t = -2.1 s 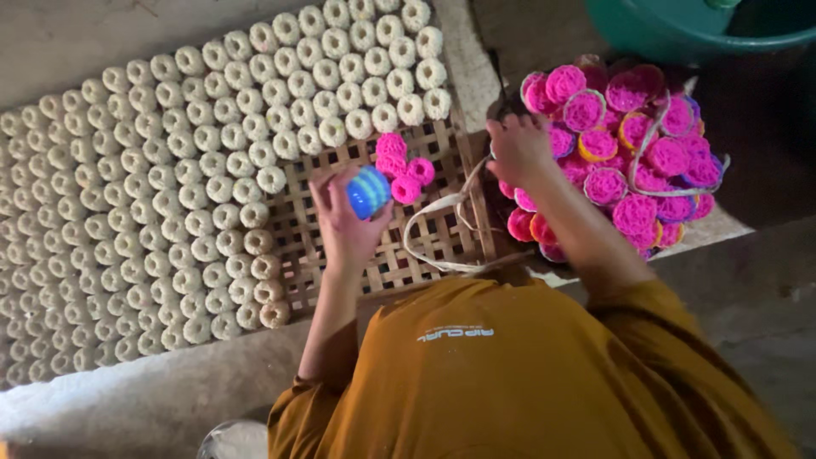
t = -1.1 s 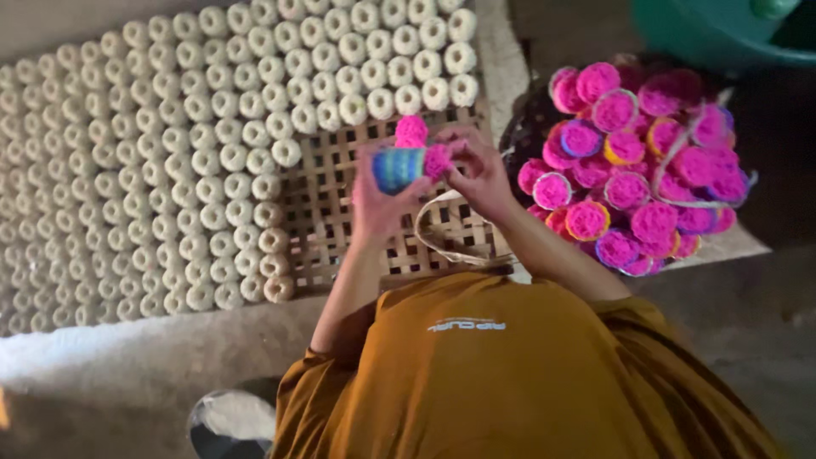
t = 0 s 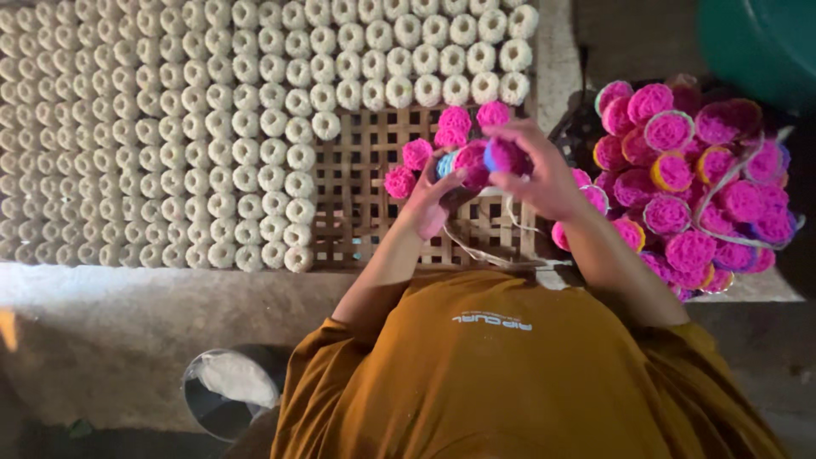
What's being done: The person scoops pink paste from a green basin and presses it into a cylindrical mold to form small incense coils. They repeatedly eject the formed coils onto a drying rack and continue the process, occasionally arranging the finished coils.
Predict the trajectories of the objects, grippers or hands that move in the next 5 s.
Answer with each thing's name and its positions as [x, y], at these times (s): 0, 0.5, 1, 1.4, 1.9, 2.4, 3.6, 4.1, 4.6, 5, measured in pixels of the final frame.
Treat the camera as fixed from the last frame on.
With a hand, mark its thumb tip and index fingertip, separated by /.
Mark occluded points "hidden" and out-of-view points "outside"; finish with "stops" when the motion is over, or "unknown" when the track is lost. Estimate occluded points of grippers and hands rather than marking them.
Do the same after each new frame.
stack of blue and green striped molds: [450, 166] [436, 162] [437, 165] [439, 163] [422, 160] [434, 156] [426, 158] [426, 166] [428, 179] [405, 172]
blue plastic mold cup: [502, 156] [477, 165] [466, 169] [471, 161] [460, 156] [471, 158] [463, 163] [458, 174] [457, 186] [466, 192]
pink plastic mold cup: [472, 163] [457, 162] [459, 161] [459, 161] [440, 157] hidden hidden hidden hidden [424, 164]
left hand: [458, 172]/[452, 147] [462, 180]/[430, 141] [454, 175]/[438, 146] [463, 177]/[432, 140] [445, 176]/[418, 145] [455, 174]/[424, 137] [453, 177]/[414, 139] [447, 185]/[424, 148] [433, 184]/[418, 161] [430, 179]/[385, 162]
right hand: [494, 182]/[489, 134] [468, 174]/[473, 158] [450, 201]/[468, 115] [470, 185]/[472, 169] [465, 179]/[459, 166] [484, 168]/[486, 152] [486, 143]/[488, 141] [467, 164]/[460, 146] [484, 178]/[486, 164] [490, 190]/[499, 163]

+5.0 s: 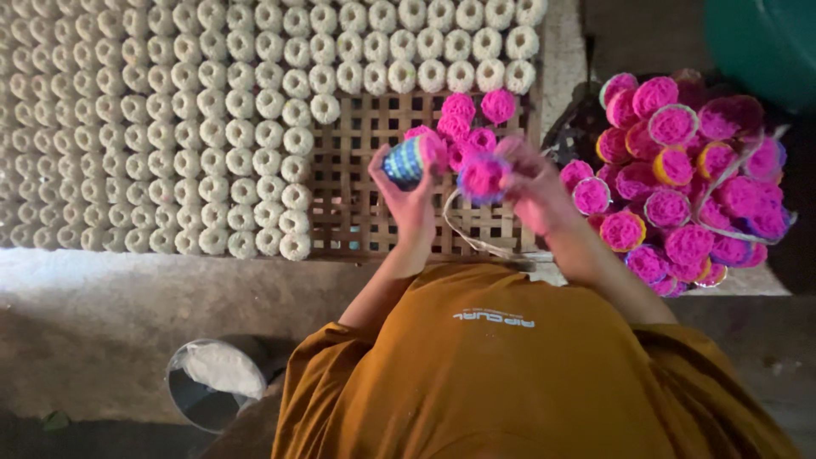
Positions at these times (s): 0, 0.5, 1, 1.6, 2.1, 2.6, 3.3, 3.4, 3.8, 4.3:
stack of blue and green striped molds: [408, 161] [418, 152] [441, 129] [638, 69] [815, 15] stops
blue plastic mold cup: [483, 179] [523, 142] [578, 102] hidden hidden outside stops
pink plastic mold cup: [431, 152] [438, 148] [465, 126] hidden hidden outside stops
light pink plastic mold cup: [576, 177] [576, 177] [576, 177] [576, 177] [556, 166] [532, 152] [446, 213] [438, 213] [430, 197] hidden
mint green mold cup: [592, 195] [592, 195] [592, 195] [592, 195] [592, 195] [577, 168] [454, 188] [444, 188] [450, 183] hidden
left hand: [436, 168]/[390, 149] [443, 165]/[393, 143] [480, 147]/[423, 116] [586, 174]/[600, 123] [562, 202]/[592, 161] [539, 184]/[547, 135] [454, 201]/[465, 183] [443, 197]/[451, 178] [450, 193]/[440, 167] [444, 155]/[468, 155]
right hand: [498, 179]/[508, 153] [504, 171]/[529, 120] [545, 138]/[589, 92] unknown

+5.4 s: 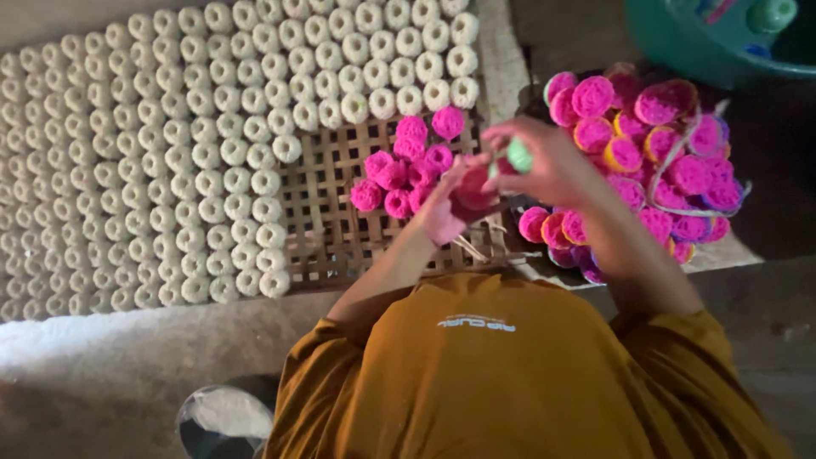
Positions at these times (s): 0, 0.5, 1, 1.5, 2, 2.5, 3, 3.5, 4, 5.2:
light pink plastic mold cup: [473, 187] [424, 204] [376, 211] [365, 186] [414, 192] [399, 190] [402, 198] [416, 215] [356, 211] [392, 186]
mint green mold cup: hidden hidden [384, 209] [377, 182] [388, 187] [399, 192] [410, 197] hidden hidden [400, 184]
mint green mold cup: [516, 156] [461, 199] [388, 208] [383, 179] [394, 185] [404, 191] [414, 197] hidden hidden [411, 181]
mint green mold cup: [560, 89] [560, 89] [560, 89] [530, 134] [464, 189] [458, 186] [449, 203] [451, 200] [515, 123] hidden
pink coil: hidden hidden hidden [502, 125] [427, 183] [425, 189] [425, 192] [425, 195] [419, 218] [419, 218]
left hand: [459, 170]/[481, 160] [426, 199]/[434, 178] [404, 209]/[388, 181] [402, 188]/[372, 151] [421, 197]/[427, 175] [408, 188]/[411, 172] [431, 207]/[421, 179] [401, 203]/[423, 184] [328, 207]/[345, 170] [417, 194]/[412, 168]
right hand: [488, 190]/[487, 138] [446, 212]/[439, 196] [567, 122]/[588, 71] [497, 143]/[513, 98] [443, 210]/[435, 187] [442, 199]/[434, 185] [434, 221]/[432, 200] [433, 204]/[434, 193] [481, 138]/[503, 93] [429, 206]/[417, 182]

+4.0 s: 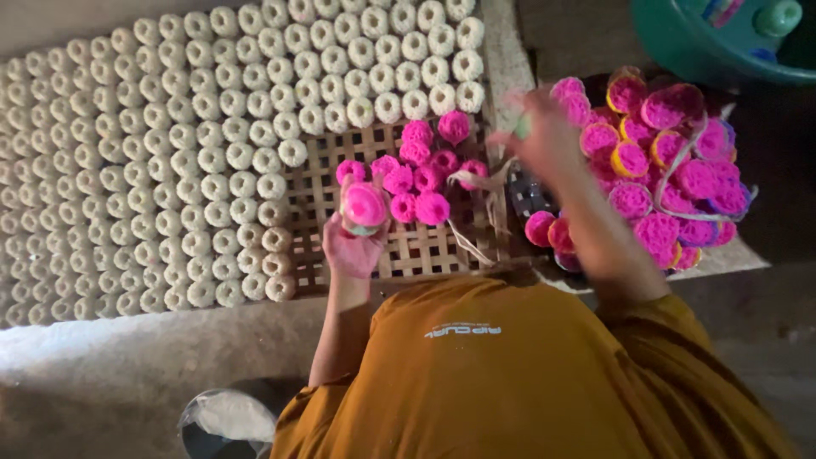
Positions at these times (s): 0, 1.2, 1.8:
light pink plastic mold cup: [363, 214] [400, 189] [377, 183]
mint green mold cup: hidden [408, 187] [392, 179]
mint green mold cup: hidden [418, 184] [399, 175]
left hand: [336, 209]/[352, 173] [425, 197]/[420, 171] [407, 185]/[386, 155]
right hand: [489, 141]/[511, 96] [437, 209]/[426, 185] [446, 187]/[452, 152]

